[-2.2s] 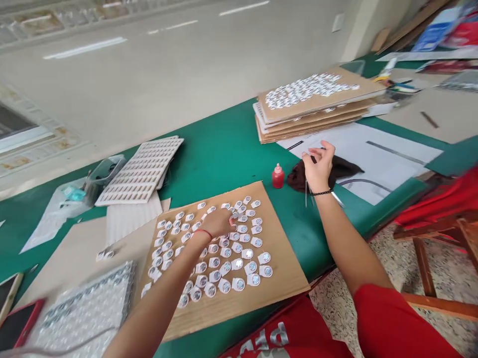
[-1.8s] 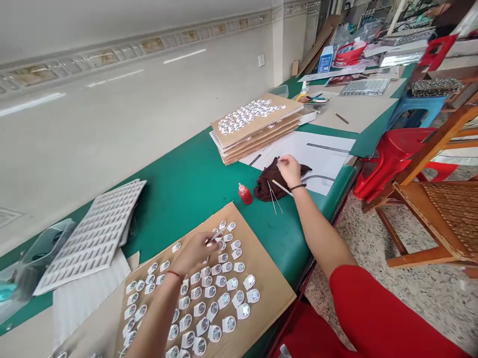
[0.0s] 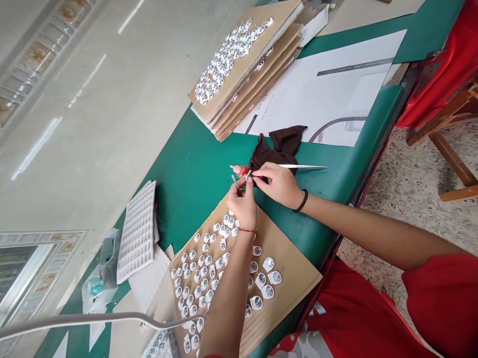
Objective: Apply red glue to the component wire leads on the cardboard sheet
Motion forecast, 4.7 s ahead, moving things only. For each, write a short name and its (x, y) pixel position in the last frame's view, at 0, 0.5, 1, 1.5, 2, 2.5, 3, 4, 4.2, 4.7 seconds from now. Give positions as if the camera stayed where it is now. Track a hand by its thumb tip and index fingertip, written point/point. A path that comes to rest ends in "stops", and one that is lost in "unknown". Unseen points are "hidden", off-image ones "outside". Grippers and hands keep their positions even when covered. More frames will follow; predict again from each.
slim metal tweezers: (237, 185) (238, 184) (224, 184) (224, 198) (203, 239) (183, 274) (165, 306) (129, 344) (124, 348) outside
small white component: (248, 176) (248, 176) (240, 177) (240, 190) (224, 234) (207, 268) (230, 250) (232, 246) (234, 246) hidden
thin pale stick: (255, 175) (255, 175) (278, 176) (326, 162) stops
dark brown cloth: (275, 150) (275, 150) (275, 150) (288, 129) (293, 144) stops
left hand: (248, 179)/(244, 176) (247, 178)/(244, 178) (237, 178)/(237, 175) (234, 191)/(238, 187) (215, 234)/(220, 227) (205, 268)/(210, 257) (169, 301)/(176, 288) (134, 339)/(143, 324) (131, 342)/(140, 329) (124, 353)/(132, 338)
right hand: (254, 176)/(256, 174) (254, 175)/(255, 175) (262, 162)/(263, 163) (294, 134)/(292, 128) (237, 223)/(230, 217) (213, 280)/(216, 269) (224, 253)/(230, 243) (230, 249)/(235, 239) (231, 249)/(237, 237) (220, 260)/(226, 245)

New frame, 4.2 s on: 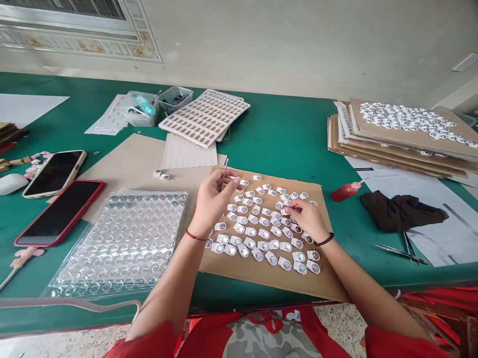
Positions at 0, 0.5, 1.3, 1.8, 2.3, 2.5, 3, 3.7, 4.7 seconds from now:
slim metal tweezers: (223, 174) (221, 175) (219, 177) (215, 174) (168, 163) (165, 166) (183, 170) (185, 174) (195, 182)
left hand: (239, 178)/(238, 177) (236, 178)/(235, 176) (238, 177)/(235, 174) (234, 176)/(230, 173) (131, 131)/(168, 131) (130, 135)/(168, 132) (153, 154)/(181, 148) (162, 156)/(185, 151) (175, 170)/(189, 165)
right hand: (287, 208)/(291, 206) (275, 204)/(283, 201) (287, 210)/(290, 204) (279, 202)/(284, 198) (209, 317)/(198, 289) (198, 322)/(196, 304) (202, 332)/(203, 306) (199, 315)/(207, 303) (215, 302)/(196, 284)

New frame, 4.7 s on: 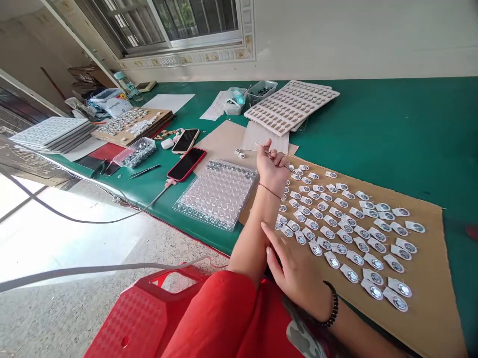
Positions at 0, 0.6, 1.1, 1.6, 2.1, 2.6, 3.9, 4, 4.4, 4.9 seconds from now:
red glue squeeze bottle: (472, 233) (472, 233) (472, 233) outside outside outside (441, 239) stops
slim metal tweezers: (273, 155) (272, 156) (342, 141) (404, 124) hidden hidden (407, 239) stops
left hand: (261, 141)/(272, 139) (261, 138)/(269, 137) (345, 127)/(352, 130) (408, 131)/(417, 126) (430, 234)/(428, 237) (430, 247)/(425, 239) (417, 246)/(413, 241) (420, 246)/(414, 240) (418, 245)/(413, 241) (416, 243)/(413, 238)
right hand: (272, 256)/(262, 233) (275, 276)/(263, 276) outside outside outside outside (421, 209)/(433, 205) (420, 209)/(429, 203) (426, 204)/(434, 205) (423, 205)/(437, 206)

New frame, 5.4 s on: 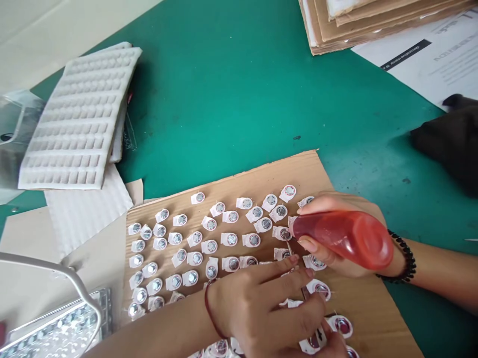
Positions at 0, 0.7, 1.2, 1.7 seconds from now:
red glue squeeze bottle: (342, 236) (347, 240) (386, 207) (411, 160)
slim metal tweezers: (311, 308) (311, 307) (301, 311) (231, 228)
left hand: (323, 331)/(319, 306) (325, 325)/(319, 306) (304, 298)/(312, 302) (260, 235)/(257, 231)
right hand: (299, 240)/(312, 229) (303, 240)/(309, 225) (336, 218)/(332, 207) (408, 139)/(372, 177)

